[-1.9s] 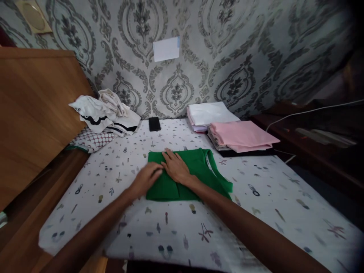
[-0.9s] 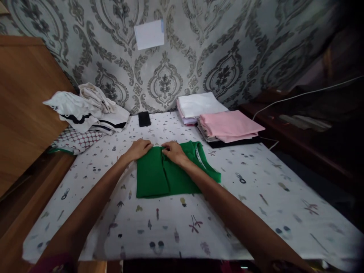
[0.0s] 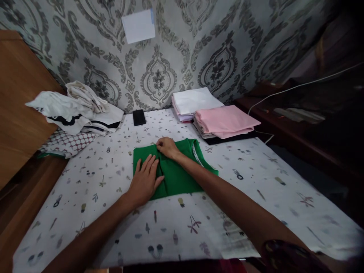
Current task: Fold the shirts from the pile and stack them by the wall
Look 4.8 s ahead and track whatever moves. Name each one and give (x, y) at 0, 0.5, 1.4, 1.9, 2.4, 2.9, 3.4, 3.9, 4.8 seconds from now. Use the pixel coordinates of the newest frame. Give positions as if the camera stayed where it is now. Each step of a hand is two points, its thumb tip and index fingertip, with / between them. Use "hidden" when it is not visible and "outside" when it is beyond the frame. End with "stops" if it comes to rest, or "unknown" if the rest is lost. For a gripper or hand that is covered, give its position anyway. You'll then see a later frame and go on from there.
green shirt: (173, 170) (173, 171) (173, 170) (172, 171) (173, 171) (186, 167) (196, 165) (193, 167) (197, 168)
left hand: (163, 176)/(161, 162) (149, 182)/(147, 165) (154, 198)/(155, 201) (134, 179)/(131, 170) (146, 167)/(143, 166) (174, 152)/(169, 147) (202, 146)/(197, 146) (200, 145)/(196, 145) (210, 159)/(205, 150)
right hand: (159, 147)/(155, 148) (152, 154)/(147, 144) (149, 161)/(145, 154) (157, 146)/(152, 140) (166, 145)/(158, 143) (177, 142)/(163, 141) unknown

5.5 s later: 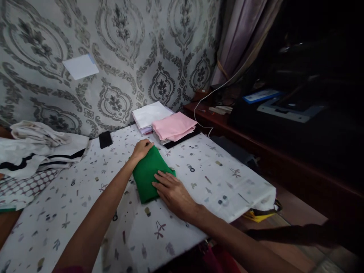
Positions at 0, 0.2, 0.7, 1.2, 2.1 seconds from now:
left hand: (153, 143)/(150, 148) (152, 144)/(151, 147) (158, 165)/(156, 153) (133, 152)/(134, 156) (129, 171)/(126, 170)
right hand: (158, 189)/(149, 186) (159, 190)/(150, 186) (159, 190)/(150, 186) (149, 181)/(147, 179) (144, 159)/(146, 147)

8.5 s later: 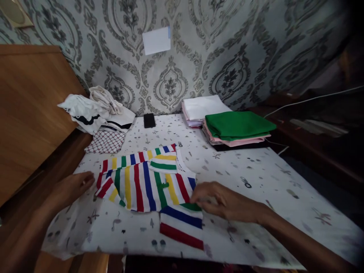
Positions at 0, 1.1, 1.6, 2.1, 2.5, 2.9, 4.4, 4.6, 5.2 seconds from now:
multicolor striped shirt: (151, 188) (148, 179) (140, 178) (141, 183) (144, 183) (146, 180) (143, 190) (142, 190) (143, 186)
left hand: (95, 179)/(90, 185) (111, 146)/(113, 145) (112, 211)/(113, 208) (113, 221)/(114, 219) (147, 158)/(152, 152) (133, 158)/(134, 151) (106, 168)/(110, 167) (104, 166)/(108, 164) (94, 167)/(100, 167)
right hand: (197, 200)/(188, 204) (162, 131)/(159, 127) (167, 198)/(164, 194) (190, 248)/(188, 254) (150, 166)/(149, 162) (172, 153)/(172, 145) (181, 164)/(175, 164) (180, 161)/(176, 161) (183, 166)/(176, 169)

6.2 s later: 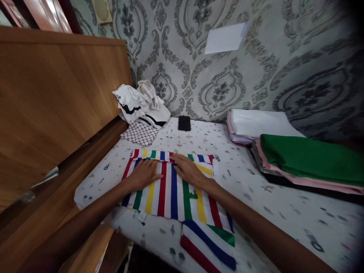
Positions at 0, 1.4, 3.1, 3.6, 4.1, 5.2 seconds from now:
multicolor striped shirt: (171, 190) (166, 189) (175, 176) (172, 177) (173, 176) (176, 176)
left hand: (163, 174)/(159, 164) (148, 162)/(141, 150) (136, 176)/(133, 174) (135, 171)/(132, 168) (197, 164)/(191, 161) (183, 174)/(183, 171)
right hand: (175, 166)/(168, 158) (204, 154)/(203, 149) (213, 180)/(215, 184) (226, 171)/(222, 169) (232, 209)/(229, 207) (229, 196)/(219, 193)

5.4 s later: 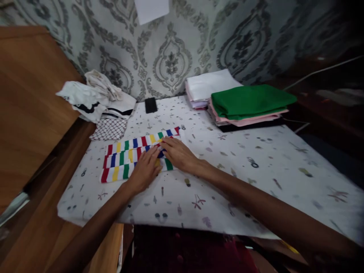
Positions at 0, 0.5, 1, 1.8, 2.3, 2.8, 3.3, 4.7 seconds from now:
multicolor striped shirt: (140, 157) (143, 156) (144, 156) (144, 157) (143, 157) (145, 156) (139, 158) (150, 157)
left hand: (160, 165)/(161, 152) (126, 173)/(124, 157) (111, 171)/(109, 171) (107, 168)/(107, 168) (121, 166)/(120, 154) (120, 162)/(116, 148) (111, 154)/(108, 146) (122, 152)/(122, 151)
right hand: (164, 151)/(159, 147) (160, 153)/(158, 143) (162, 144)/(159, 141) (164, 144)/(163, 143) (153, 156)/(150, 146) (152, 159)/(151, 147) (152, 158)/(151, 146) (195, 164)/(196, 169)

